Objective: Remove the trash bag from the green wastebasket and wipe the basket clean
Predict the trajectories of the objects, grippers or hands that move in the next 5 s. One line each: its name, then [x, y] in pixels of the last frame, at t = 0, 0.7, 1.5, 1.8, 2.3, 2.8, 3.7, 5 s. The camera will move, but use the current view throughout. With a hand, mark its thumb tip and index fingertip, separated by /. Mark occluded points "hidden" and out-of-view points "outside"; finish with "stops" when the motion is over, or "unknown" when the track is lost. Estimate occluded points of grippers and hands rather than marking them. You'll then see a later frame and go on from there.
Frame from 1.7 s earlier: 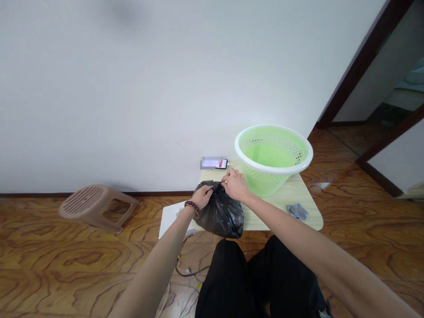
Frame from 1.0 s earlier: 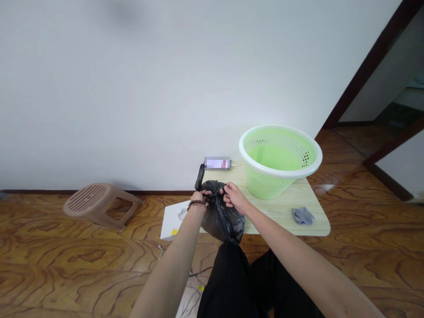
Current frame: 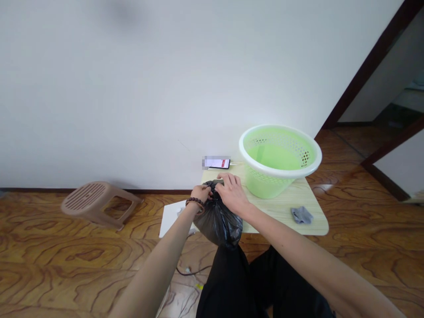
black trash bag: [218, 217] [221, 217] [225, 212] [225, 213] [229, 213] [224, 210] [225, 212] [230, 213]
right hand: [219, 189]/[217, 189] [220, 199]/[219, 187] [224, 205]/[226, 208] [232, 215]/[233, 216] [235, 200]/[236, 201] [231, 214]/[232, 191] [232, 200]/[228, 200] [229, 194]/[224, 190]

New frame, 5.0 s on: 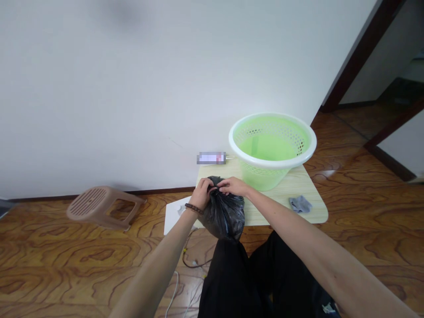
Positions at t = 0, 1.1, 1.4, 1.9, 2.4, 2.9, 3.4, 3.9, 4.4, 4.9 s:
black trash bag: [223, 210] [222, 210] [222, 211] [222, 210] [220, 210] [220, 209] [213, 214] [213, 210] stops
left hand: [214, 188]/[215, 187] [214, 192]/[213, 191] [215, 192]/[212, 191] [213, 191]/[210, 189] [211, 190]/[211, 190] [209, 188]/[208, 196] [202, 195]/[203, 203] [201, 191]/[202, 199] [203, 190]/[203, 194] [202, 195]/[204, 195]
right hand: [221, 191]/[215, 187] [222, 191]/[222, 190] [222, 187]/[221, 185] [225, 188]/[223, 189] [224, 191]/[225, 192] [218, 179]/[221, 181] [209, 184]/[213, 186] [214, 181]/[217, 186] [216, 181]/[216, 182] [219, 187]/[222, 182]

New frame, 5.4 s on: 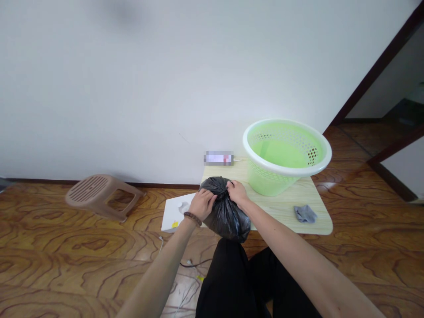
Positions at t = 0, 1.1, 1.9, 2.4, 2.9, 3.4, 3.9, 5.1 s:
black trash bag: [225, 210] [218, 197] stops
green plastic wastebasket: [284, 156] [284, 156] [284, 156] [284, 156] [284, 158] [285, 155] [283, 166] [287, 162]
small gray cloth: [305, 214] [305, 214] [305, 214] [305, 214] [305, 214] [305, 214] [305, 214] [309, 224]
left hand: [216, 197]/[214, 202] [207, 187]/[201, 177] [212, 195]/[206, 185] [240, 193]/[237, 178] [290, 161]/[269, 167] [295, 174]/[280, 172] [292, 207]/[278, 198] [305, 206]/[293, 191]

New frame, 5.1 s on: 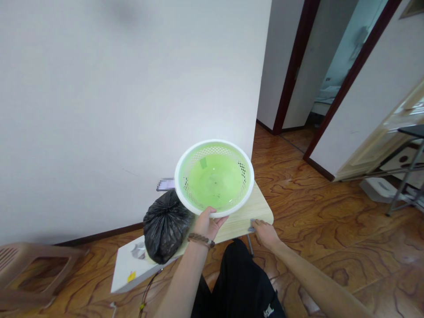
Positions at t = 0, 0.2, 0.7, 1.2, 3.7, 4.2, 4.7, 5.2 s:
green plastic wastebasket: [215, 178] [220, 182] [235, 215] [222, 224] hidden [180, 249] [178, 249] [188, 245]
small gray cloth: [254, 224] [274, 202] [257, 249] [249, 265] [248, 253] [253, 255] [246, 263] [249, 266]
left hand: [218, 212]/[214, 202] [221, 220]/[216, 206] [240, 288]/[226, 261] outside/[199, 292] unknown
right hand: [257, 229]/[252, 228] [277, 203]/[278, 201] [271, 279]/[250, 260] outside/[245, 294] outside/[258, 288] outside/[263, 279] outside/[254, 286] outside/[270, 311]

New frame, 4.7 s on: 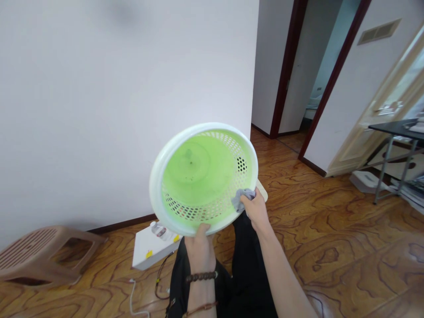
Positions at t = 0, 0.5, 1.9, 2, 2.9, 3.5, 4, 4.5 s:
green plastic wastebasket: [203, 178] [208, 180] [217, 182] [217, 182] [215, 182] [215, 182] [214, 180] [218, 180]
small gray cloth: [242, 199] [244, 199] [250, 205] [250, 204] [245, 205] [238, 207] [244, 208] [242, 209]
right hand: [240, 197]/[243, 186] [247, 198]/[251, 194] [250, 201]/[253, 198] [250, 201]/[252, 196] [247, 203]/[250, 193] [239, 206]/[245, 201] [249, 201]/[247, 202] [243, 205]/[251, 199]

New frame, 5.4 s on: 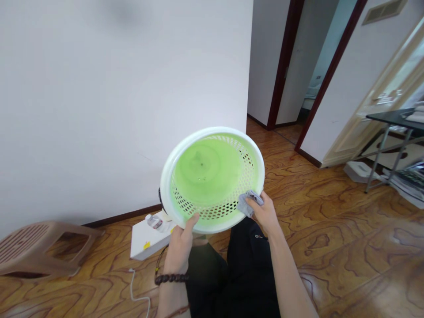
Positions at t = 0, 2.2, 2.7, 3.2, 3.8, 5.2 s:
small gray cloth: [248, 202] [243, 199] [234, 208] [240, 201] [239, 202] [241, 200]
left hand: [201, 214]/[198, 209] [219, 221]/[213, 210] [218, 221]/[212, 211] [218, 221]/[211, 213] [218, 221]/[212, 212] [220, 222]/[215, 213]
right hand: [248, 198]/[248, 193] [240, 200]/[255, 186] [233, 202]/[234, 200] [241, 198]/[240, 199] [235, 200]/[236, 200] [243, 205]/[237, 198]

